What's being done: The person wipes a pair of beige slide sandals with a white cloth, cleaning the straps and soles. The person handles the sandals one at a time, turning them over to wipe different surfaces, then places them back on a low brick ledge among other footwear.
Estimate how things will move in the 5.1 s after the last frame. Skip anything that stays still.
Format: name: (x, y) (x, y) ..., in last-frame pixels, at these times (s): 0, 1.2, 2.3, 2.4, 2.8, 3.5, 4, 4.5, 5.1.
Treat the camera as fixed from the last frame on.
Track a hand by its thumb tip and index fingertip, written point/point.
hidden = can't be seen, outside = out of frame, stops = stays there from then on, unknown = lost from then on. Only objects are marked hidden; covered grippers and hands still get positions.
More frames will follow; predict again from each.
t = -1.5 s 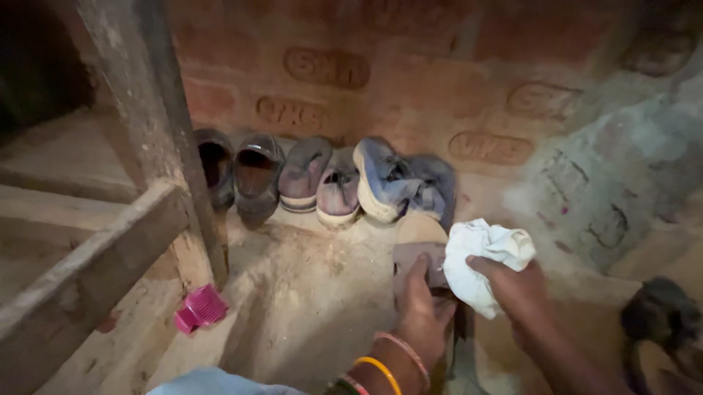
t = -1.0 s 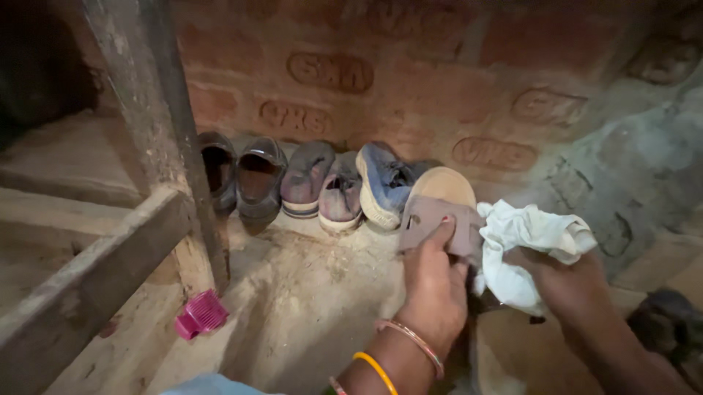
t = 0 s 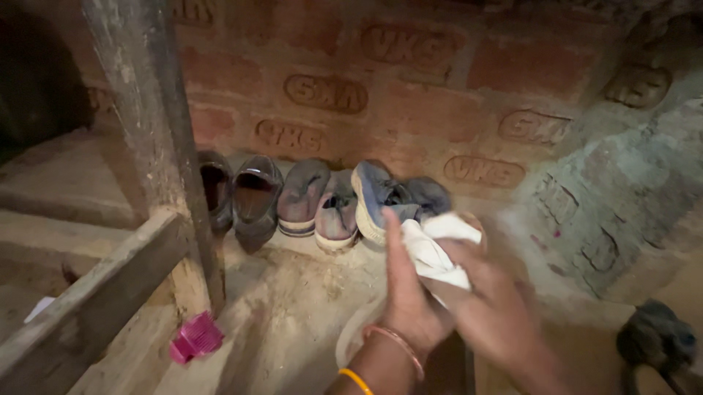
beige slide sandal with mauve buckled strap: (417, 285) (422, 235) (410, 245) (416, 244) (459, 235) (415, 215) (436, 239) (431, 242) (436, 246)
white cloth: (437, 247) (440, 191) (419, 202) (414, 206) (487, 191) (474, 208) (461, 202) (447, 203) (444, 192)
left hand: (380, 203)/(467, 210) (385, 183)/(417, 177) (369, 174)/(456, 184) (357, 162)/(445, 168) (458, 187)/(472, 183) (445, 192)/(452, 192) (408, 195)/(424, 194) (401, 196)/(415, 190) (376, 157)/(455, 170)
right hand: (441, 276)/(437, 247) (446, 215)/(442, 188) (428, 221)/(421, 193) (421, 232)/(410, 201) (487, 206)/(490, 171) (476, 216)/(481, 184) (474, 229)/(472, 194) (456, 215)/(455, 184) (445, 224)/(446, 180)

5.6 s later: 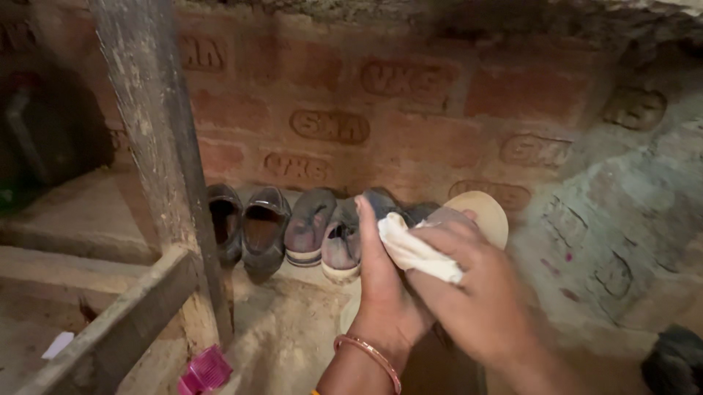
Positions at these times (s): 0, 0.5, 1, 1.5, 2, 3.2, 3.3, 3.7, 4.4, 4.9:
beige slide sandal with mauve buckled strap: (439, 247) (423, 275) (440, 245) (434, 233) (429, 238) (403, 278) (398, 281) (430, 267) (465, 286) (419, 249)
white cloth: (415, 249) (450, 234) (471, 205) (447, 238) (446, 254) (462, 231) (459, 228) (500, 233) (594, 206) (470, 253)
left hand: (354, 199)/(457, 206) (470, 279)/(479, 260) (427, 215)/(455, 215) (381, 194)/(459, 196) (377, 191)/(459, 196) (458, 242)/(466, 259) (446, 241)/(459, 250) (395, 232)/(414, 226) (491, 266)/(490, 267) (372, 209)/(397, 208)
right hand: (423, 268)/(415, 231) (456, 241)/(445, 220) (480, 224)/(483, 191) (459, 260)/(462, 222) (454, 281)/(449, 251) (487, 248)/(483, 226) (474, 252)/(475, 221) (506, 245)/(518, 219) (610, 208)/(603, 193) (462, 246)/(447, 240)

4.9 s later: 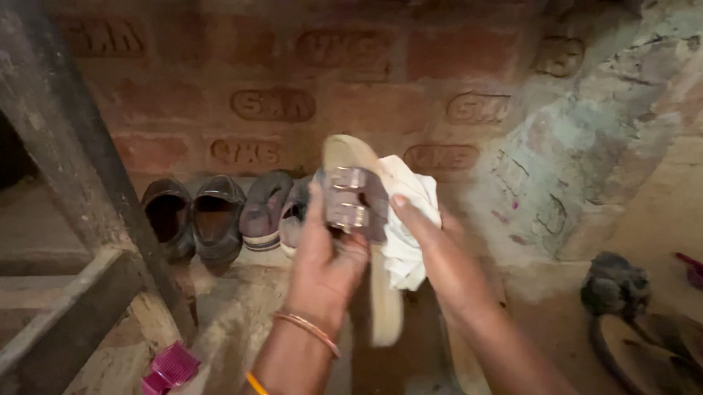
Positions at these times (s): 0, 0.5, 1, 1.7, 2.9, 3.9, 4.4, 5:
beige slide sandal with mauve buckled strap: (362, 219) (386, 193) (353, 229) (370, 190) (397, 259) (382, 284) (397, 281) (409, 268)
white cloth: (409, 217) (434, 227) (396, 215) (389, 207) (412, 219) (422, 217) (485, 200) (439, 196)
left hand: (312, 185)/(337, 182) (418, 197)/(416, 181) (312, 190)/(316, 180) (363, 187)/(377, 176) (375, 223)/(384, 225) (387, 296)/(363, 252) (395, 267)/(371, 233) (414, 270)/(395, 226)
right hand: (399, 211)/(388, 208) (433, 206)/(417, 209) (393, 225)/(383, 198) (392, 232)/(387, 191) (410, 251)/(412, 198) (438, 231)/(412, 203) (499, 202)/(495, 173) (447, 206)/(452, 186)

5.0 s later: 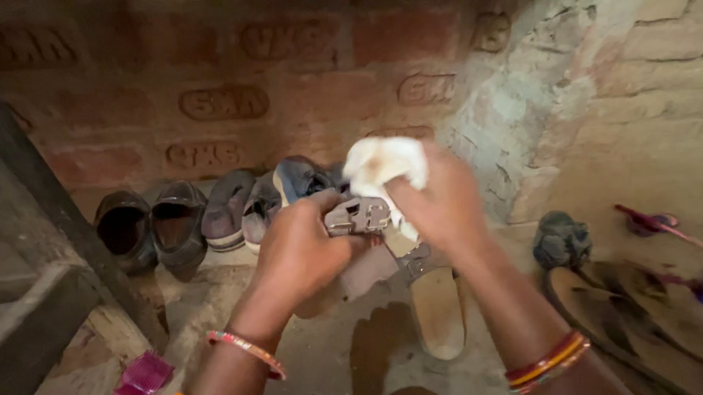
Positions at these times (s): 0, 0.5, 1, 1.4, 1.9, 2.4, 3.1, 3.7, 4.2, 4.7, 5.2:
beige slide sandal with mauve buckled strap: (362, 241) (368, 207) (325, 207) (350, 208) (324, 205) (345, 211) (376, 222) (365, 232) (361, 266) (359, 264) (347, 221)
white cloth: (386, 170) (429, 129) (314, 236) (390, 180) (312, 209) (427, 175) (412, 157) (402, 180) (413, 247) (409, 246) (394, 214)
left hand: (366, 242)/(347, 205) (350, 198)/(351, 199) (299, 203)/(301, 192) (319, 176)/(328, 180) (293, 189)/(303, 181) (304, 182)/(319, 183) (353, 197)/(377, 204) (341, 197)/(352, 206) (362, 225)/(342, 210) (353, 214)/(354, 212) (293, 155)/(328, 152)
right hand: (393, 178)/(397, 160) (429, 141)/(429, 119) (325, 268)/(336, 215) (395, 178)/(404, 156) (325, 231)/(328, 208) (410, 179)/(419, 156) (404, 155)/(422, 126) (401, 191)/(399, 165) (406, 249)/(386, 241) (391, 217)/(377, 223) (418, 160)/(372, 157)

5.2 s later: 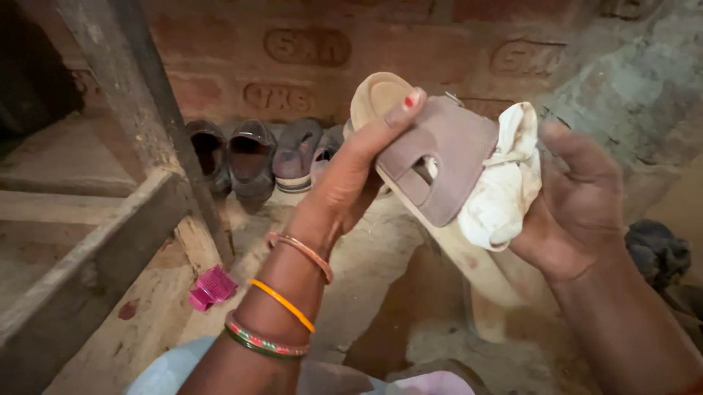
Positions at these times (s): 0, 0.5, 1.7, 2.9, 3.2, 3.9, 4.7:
beige slide sandal with mauve buckled strap: (445, 181) (437, 201) (460, 200) (443, 210) (441, 205) (447, 164) (374, 190)
white cloth: (503, 181) (479, 228) (507, 191) (531, 161) (527, 147) (515, 165) (359, 172)
left hand: (411, 97)/(431, 105) (407, 105)/(425, 120) (478, 241)/(447, 157) (451, 152)/(412, 144) (442, 135)/(453, 165) (395, 110)/(420, 103) (304, 115)/(385, 116)
right hand: (554, 122)/(490, 114) (464, 188)/(432, 185) (478, 158)/(471, 165) (505, 135)/(497, 142) (516, 115)/(511, 119) (506, 113)/(511, 118) (399, 206)/(371, 163)

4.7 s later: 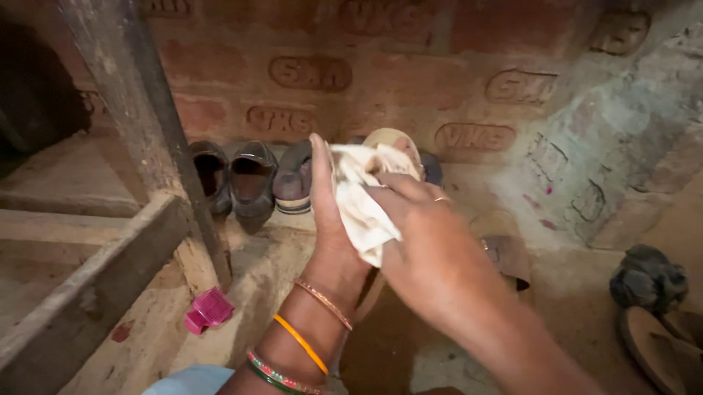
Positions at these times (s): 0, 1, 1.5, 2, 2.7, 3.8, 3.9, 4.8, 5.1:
beige slide sandal with mauve buckled strap: (379, 214) (405, 217) (398, 202) (405, 178) (396, 161) (382, 153) (378, 156) (462, 238) (395, 212)
white cloth: (366, 197) (457, 144) (450, 164) (423, 230) (457, 203) (431, 171) (437, 200) (495, 180) (442, 200)
left hand: (313, 141)/(391, 144) (415, 126)/(469, 124) (391, 133)/(455, 139) (361, 116)/(442, 130) (417, 152)/(425, 143) (351, 138)/(385, 134) (341, 142)/(365, 131) (453, 192)/(450, 218) (421, 183)/(430, 185)
right hand: (404, 231)/(377, 189) (463, 180)/(456, 153) (449, 195)/(446, 167) (427, 236)/(418, 212) (450, 187)/(445, 164) (419, 208)/(423, 183) (423, 216)/(422, 196) (498, 191)/(491, 166) (445, 213)/(439, 181)

